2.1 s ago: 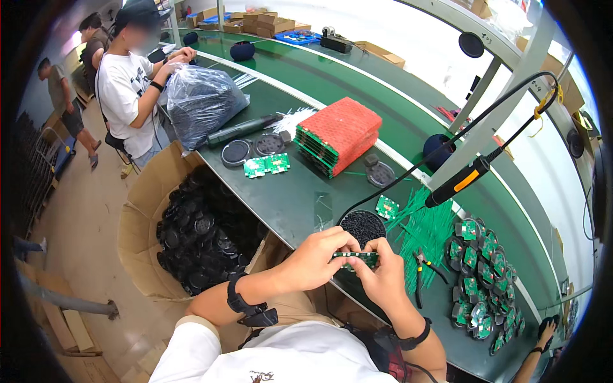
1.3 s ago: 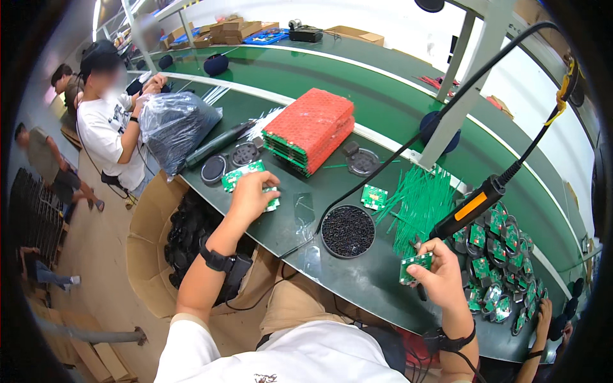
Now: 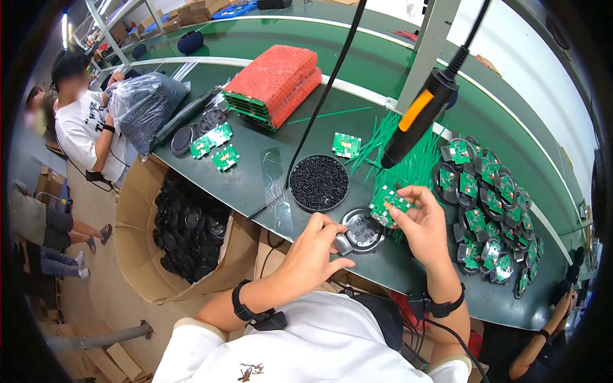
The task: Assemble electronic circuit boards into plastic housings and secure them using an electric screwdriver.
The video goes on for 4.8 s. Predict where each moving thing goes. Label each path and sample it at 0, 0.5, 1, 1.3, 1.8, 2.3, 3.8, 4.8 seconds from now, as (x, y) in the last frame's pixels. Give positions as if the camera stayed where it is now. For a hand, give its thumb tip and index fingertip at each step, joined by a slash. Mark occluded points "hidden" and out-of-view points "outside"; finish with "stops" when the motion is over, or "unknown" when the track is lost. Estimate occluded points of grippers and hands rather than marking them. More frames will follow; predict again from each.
green circuit board: (389, 207) (358, 230) (362, 228) (368, 220) (360, 227) (353, 230) (362, 229) (360, 235)
round black plastic housing: (360, 232) (356, 230) (357, 230) (350, 213) (353, 231) (353, 232) (364, 236) (360, 242)
left hand: (349, 258)/(344, 233) (354, 263)/(347, 230) (344, 257)/(351, 222) (358, 248)/(361, 223) (339, 258)/(346, 218) (337, 250)/(348, 226) (349, 240)/(352, 219) (346, 243)/(353, 228)
right hand: (393, 210)/(399, 193) (367, 232)/(376, 220) (369, 234)/(374, 211) (371, 231)/(372, 203) (371, 221)/(369, 215) (366, 235)/(363, 218) (366, 241)/(366, 223) (364, 246)/(365, 233)

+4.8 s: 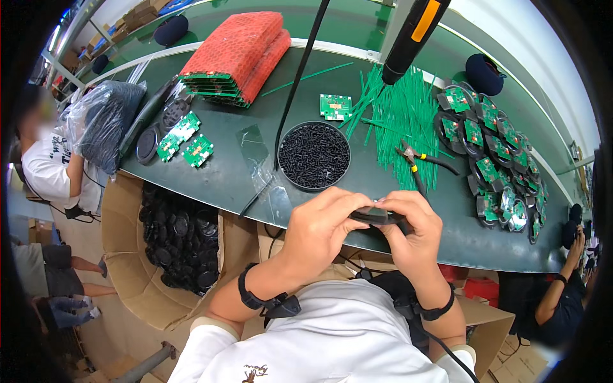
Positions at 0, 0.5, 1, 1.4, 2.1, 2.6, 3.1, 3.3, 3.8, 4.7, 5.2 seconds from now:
green circuit board: (374, 208) (377, 209) (378, 211) (372, 200) (364, 219) (368, 212) stops
round black plastic housing: (376, 216) (378, 219) (378, 221) (373, 211) (363, 218) (368, 211) stops
black and orange electric screwdriver: (416, 34) (416, 34) (416, 34) (416, 34) (416, 34) (416, 34) (416, 34) (416, 34) (416, 34) (440, 69) (471, 132)
left hand: (360, 220)/(366, 201) (361, 224)/(369, 203) (365, 229)/(370, 206) (361, 224)/(369, 206) (361, 262)/(362, 231) (365, 258)/(368, 223) (365, 258)/(365, 222) (364, 257)/(366, 222) (359, 241)/(356, 213) (328, 154)/(325, 146) (345, 190)/(346, 184)
right hand: (380, 219)/(380, 204) (386, 218)/(383, 206) (391, 221)/(383, 207) (390, 221)/(383, 205) (376, 227)/(377, 207) (381, 220)/(377, 199) (380, 222)/(376, 199) (380, 220)/(377, 198) (386, 219)/(388, 197) (420, 91)/(424, 58) (438, 133)/(432, 114)

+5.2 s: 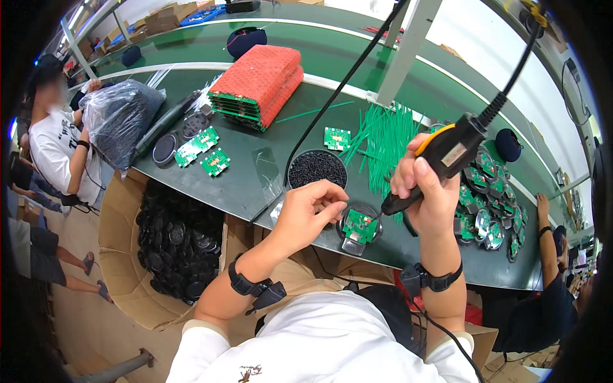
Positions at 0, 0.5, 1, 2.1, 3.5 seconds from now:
black and orange electric screwdriver: (440, 159) (441, 162) (439, 164) (423, 164) (417, 159)
left hand: (341, 207)/(342, 202) (349, 219)/(354, 210) (348, 219)/(353, 210) (358, 255)/(356, 227) (352, 257)/(356, 225)
right hand: (415, 160)/(412, 147) (406, 161)/(408, 144) (413, 165)/(413, 145) (386, 165)/(393, 151) (377, 169)/(382, 142)

